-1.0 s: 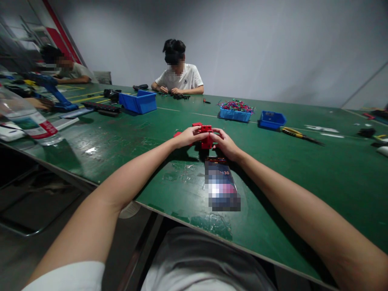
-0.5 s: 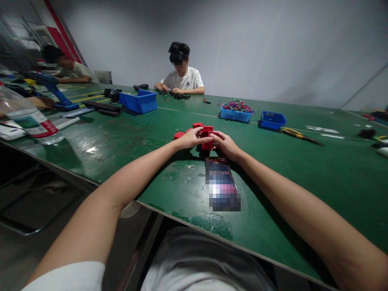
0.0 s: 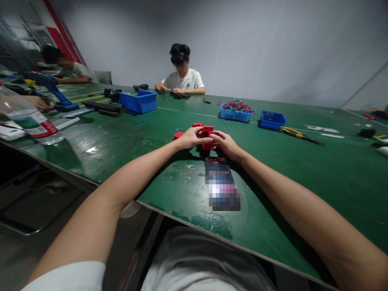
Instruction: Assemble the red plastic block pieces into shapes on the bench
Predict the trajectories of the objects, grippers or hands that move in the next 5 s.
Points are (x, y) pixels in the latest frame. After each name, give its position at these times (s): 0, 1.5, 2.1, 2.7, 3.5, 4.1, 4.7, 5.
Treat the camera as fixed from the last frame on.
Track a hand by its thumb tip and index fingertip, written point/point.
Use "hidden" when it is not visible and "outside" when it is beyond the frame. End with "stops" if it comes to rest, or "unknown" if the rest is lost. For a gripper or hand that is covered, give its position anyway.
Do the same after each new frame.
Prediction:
flat red plastic block: (180, 135) (190, 134) (191, 136) (197, 134) (195, 130) (211, 138) (216, 135) (218, 132)
left hand: (213, 141)/(212, 132) (195, 144)/(189, 132) (191, 146)/(191, 139) (201, 141)/(202, 131) (202, 139)/(203, 127) (205, 141)/(207, 134) (204, 137)/(205, 130) (204, 138)/(205, 129)
right hand: (210, 135)/(205, 132) (209, 134)/(205, 137) (209, 133)/(205, 138) (208, 137)/(204, 135) (209, 135)/(205, 136) (214, 129)/(209, 136) (215, 135)/(219, 131) (215, 132)/(218, 131)

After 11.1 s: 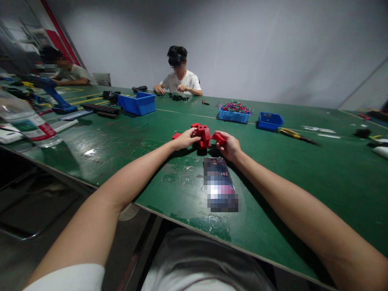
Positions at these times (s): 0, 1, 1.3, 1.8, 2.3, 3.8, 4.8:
flat red plastic block: (219, 138) (218, 138) (219, 136) (221, 133) (218, 132) (210, 135) (207, 133)
right hand: (219, 135)/(216, 132) (216, 135)/(221, 131) (213, 136)/(219, 131) (214, 133)/(220, 131) (212, 135)/(216, 132) (210, 131)/(207, 134) (205, 135)/(205, 129)

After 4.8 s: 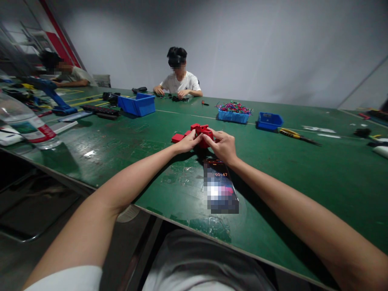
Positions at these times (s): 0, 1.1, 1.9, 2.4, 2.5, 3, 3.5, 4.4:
left hand: (206, 134)/(206, 131) (206, 138)/(208, 136) stops
right hand: (205, 136)/(205, 130) (205, 146)/(204, 131) stops

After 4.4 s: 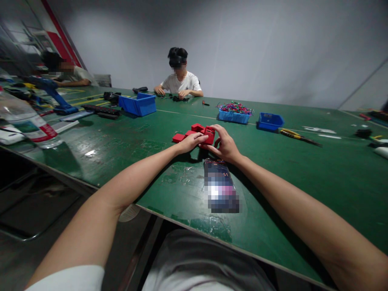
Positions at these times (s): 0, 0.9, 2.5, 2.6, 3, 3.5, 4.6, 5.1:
red notched plastic block: (207, 138) (206, 138) (203, 145) (203, 141) (241, 125) (301, 132) (331, 151) (331, 151)
flat red plastic block: (210, 137) (208, 138) (210, 143) (210, 140) (248, 126) (309, 134) (338, 153) (338, 153)
left hand: (208, 137)/(206, 141) (208, 137)/(206, 141) (206, 130)/(207, 144) (203, 127)/(208, 141) (207, 146)/(205, 144) (206, 147)/(204, 144) (196, 140)/(191, 135) (196, 140)/(191, 134)
right hand: (205, 146)/(208, 128) (208, 145)/(207, 131) (207, 150)/(207, 140) (208, 147)/(209, 139) (241, 131)/(248, 126) (295, 142)/(312, 137) (278, 137)/(291, 125) (217, 142)/(215, 129)

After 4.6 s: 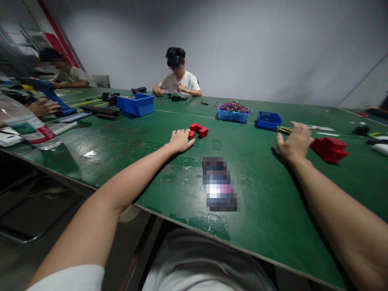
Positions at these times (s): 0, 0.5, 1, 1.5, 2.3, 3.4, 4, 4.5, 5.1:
red notched plastic block: (199, 130) (199, 130) (199, 130) (203, 132) (209, 138) (213, 135) (207, 131) (210, 134) (207, 136)
flat red plastic block: (191, 135) (192, 135) (194, 135) (195, 136) (201, 130) (204, 135) (204, 137) (202, 137) (200, 137)
left hand: (195, 140)/(190, 135) (195, 140)/(189, 134) (195, 141)/(193, 137) (198, 141)/(193, 138) (200, 136)/(197, 128) (205, 145)/(204, 141) (204, 141)/(207, 136) (204, 138)/(202, 137) (204, 139)/(203, 137)
right hand: (276, 135)/(289, 123) (216, 141)/(213, 128) (211, 140)/(205, 128) (207, 141)/(204, 134) (204, 143)/(206, 138) (214, 130)/(218, 130) (210, 130)/(211, 140) (210, 132)/(208, 135) (207, 137)/(204, 137)

